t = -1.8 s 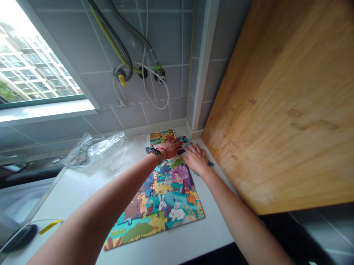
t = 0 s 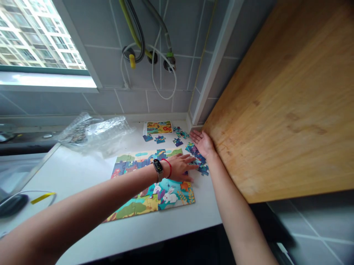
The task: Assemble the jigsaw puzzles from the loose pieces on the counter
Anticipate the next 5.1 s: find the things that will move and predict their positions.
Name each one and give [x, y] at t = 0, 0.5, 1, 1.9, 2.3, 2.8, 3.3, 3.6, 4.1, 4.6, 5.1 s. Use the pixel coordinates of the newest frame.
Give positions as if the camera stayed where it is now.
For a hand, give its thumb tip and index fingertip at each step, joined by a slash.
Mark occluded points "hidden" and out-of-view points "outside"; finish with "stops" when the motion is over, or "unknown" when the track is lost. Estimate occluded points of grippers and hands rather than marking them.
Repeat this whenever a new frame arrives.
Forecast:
dark blue corner puzzle piece with teal and orange marks: [204, 170] [204, 170] [204, 170] [206, 171] [149, 155] stops
left hand: [193, 181]/[200, 168] [193, 161]/[195, 151] [197, 160]/[197, 153] [202, 172]/[206, 165] [155, 148]/[159, 143] [148, 154]/[152, 148] [144, 157]/[148, 157] [145, 159]/[150, 158] [146, 159]/[150, 159] [139, 153]/[145, 153] [136, 153]/[142, 153]
right hand: [202, 130]/[192, 131] [207, 126]/[194, 128] [205, 124]/[192, 129] [202, 127]/[196, 131] [188, 133]/[187, 136] [167, 152]/[164, 152] [156, 167]/[151, 158] [155, 167]/[151, 157] [156, 165]/[153, 158] [175, 142]/[173, 142] [198, 134]/[197, 134]

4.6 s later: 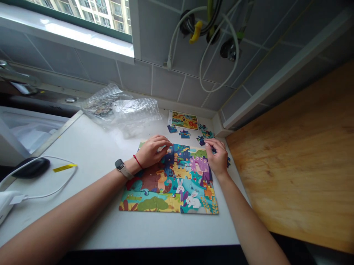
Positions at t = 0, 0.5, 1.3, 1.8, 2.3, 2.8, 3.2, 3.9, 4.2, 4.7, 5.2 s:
blue edge puzzle piece with tree trunk pattern: hidden [222, 160] [226, 160] [208, 168] [173, 170] [174, 167] stops
teal multicolored puzzle piece: hidden hidden hidden hidden hidden hidden hidden hidden hidden [215, 150] [221, 145]
left hand: [169, 146]/[173, 147] [166, 145]/[171, 146] [169, 148]/[172, 149] [172, 157]/[177, 157] [166, 178]/[170, 175] [166, 178]/[171, 175] [165, 193]/[172, 173] [162, 192]/[172, 174] [163, 191]/[171, 173] [162, 176]/[167, 171] [161, 172]/[166, 169]
right hand: [208, 143]/[203, 143] [233, 141]/[228, 139] [225, 162]/[223, 152] [212, 165]/[218, 168] [178, 168]/[188, 177] [185, 160]/[192, 171] [205, 145]/[208, 157] [232, 140]/[229, 153] [243, 142]/[238, 154] [211, 148]/[214, 143] [218, 147]/[220, 142]

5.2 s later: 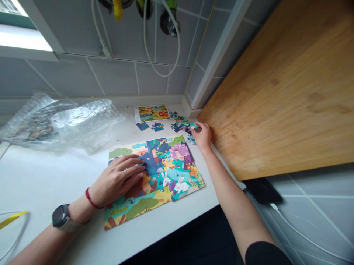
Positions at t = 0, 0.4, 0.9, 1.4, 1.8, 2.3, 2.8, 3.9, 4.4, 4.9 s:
indigo corner puzzle piece: hidden hidden hidden [193, 131] [193, 127] [184, 127] [177, 131] [113, 151] [118, 153] [116, 154]
left hand: [140, 174]/[145, 169] [141, 173]/[146, 169] [140, 173]/[145, 170] [140, 173]/[145, 170] [140, 173]/[145, 170] [140, 172]/[145, 170] [144, 175]/[148, 175] [106, 143]/[111, 151] [115, 152]/[117, 148] [103, 150]/[113, 140]
right hand: [191, 129]/[192, 123] [190, 124]/[192, 123] [192, 124]/[189, 124] [189, 134]/[189, 128] [193, 127]/[194, 123] [187, 126]/[191, 127] [179, 131]/[183, 127] [120, 152]/[114, 146] [122, 156]/[117, 148] [143, 154]/[142, 152]

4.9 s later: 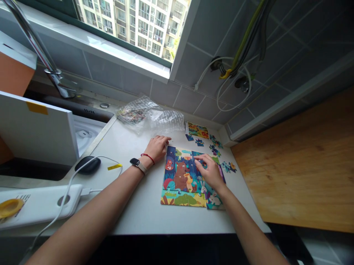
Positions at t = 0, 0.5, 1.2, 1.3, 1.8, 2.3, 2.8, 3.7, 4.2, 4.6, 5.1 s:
dark blue puzzle piece with teal and purple pattern: [199, 142] [199, 142] [200, 142] [201, 142] [205, 161] [210, 157] [210, 158] hidden hidden hidden hidden
blue and teal edge puzzle piece: hidden hidden hidden hidden hidden hidden [217, 148] [216, 153] [214, 153] [210, 156] [210, 158]
left hand: [164, 145]/[171, 141] [164, 145]/[170, 143] [166, 146]/[168, 147] [166, 146]/[168, 147] [166, 145]/[168, 146] [170, 145]/[169, 146] [195, 154]/[197, 153] [209, 156]/[211, 154] [207, 156]/[209, 155] [199, 155]/[205, 158] [201, 157]/[207, 159]
right hand: [196, 160]/[193, 158] [214, 177]/[213, 172] [198, 146]/[197, 140] [199, 147]/[198, 140] [208, 160]/[206, 156] [210, 154]/[208, 152] [211, 156]/[208, 154] [218, 154]/[216, 150] [215, 155]/[215, 148] [210, 157]/[210, 150] [209, 157]/[209, 153]

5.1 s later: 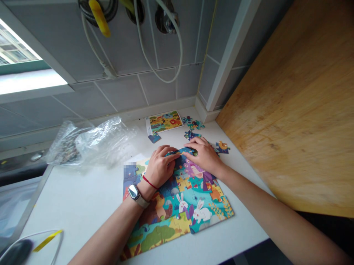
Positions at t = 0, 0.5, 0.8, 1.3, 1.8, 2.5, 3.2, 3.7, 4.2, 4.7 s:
purple patterned puzzle piece: hidden hidden [197, 139] [196, 136] [200, 135] [212, 186] [209, 184] stops
left hand: [172, 158]/[181, 156] [172, 160]/[182, 158] [173, 160]/[182, 157] [171, 162]/[179, 158] [206, 221]/[207, 197] [209, 233]/[210, 202] [219, 234]/[216, 199] [216, 226]/[218, 201] [215, 223]/[218, 203] [220, 230]/[226, 209]
right hand: [184, 152]/[182, 146] [197, 136]/[192, 136] [207, 128]/[203, 129] [197, 139]/[193, 133] [199, 134]/[198, 131] [214, 188]/[210, 178] [214, 187]/[220, 184] [211, 155]/[208, 144] [206, 139]/[204, 131] [195, 130]/[201, 126]

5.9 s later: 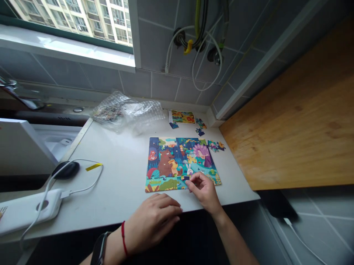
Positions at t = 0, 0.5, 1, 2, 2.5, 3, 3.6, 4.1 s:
turquoise puzzle piece: [186, 179] [184, 186] [188, 184] [189, 181] [184, 172] [189, 166] [179, 141] [206, 139]
left hand: [177, 216]/[184, 214] [171, 190]/[176, 184] [181, 187]/[184, 179] [180, 184]/[180, 185] [179, 172]/[174, 176] [182, 169]/[183, 163] [159, 141]/[162, 140] [160, 144]/[163, 144]
right hand: [186, 180]/[190, 183] [185, 185]/[188, 186] [192, 183]/[195, 187] [197, 188]/[195, 188] [196, 189]/[193, 192] [192, 169]/[188, 158] [179, 138]/[181, 141] [208, 136]/[209, 133]

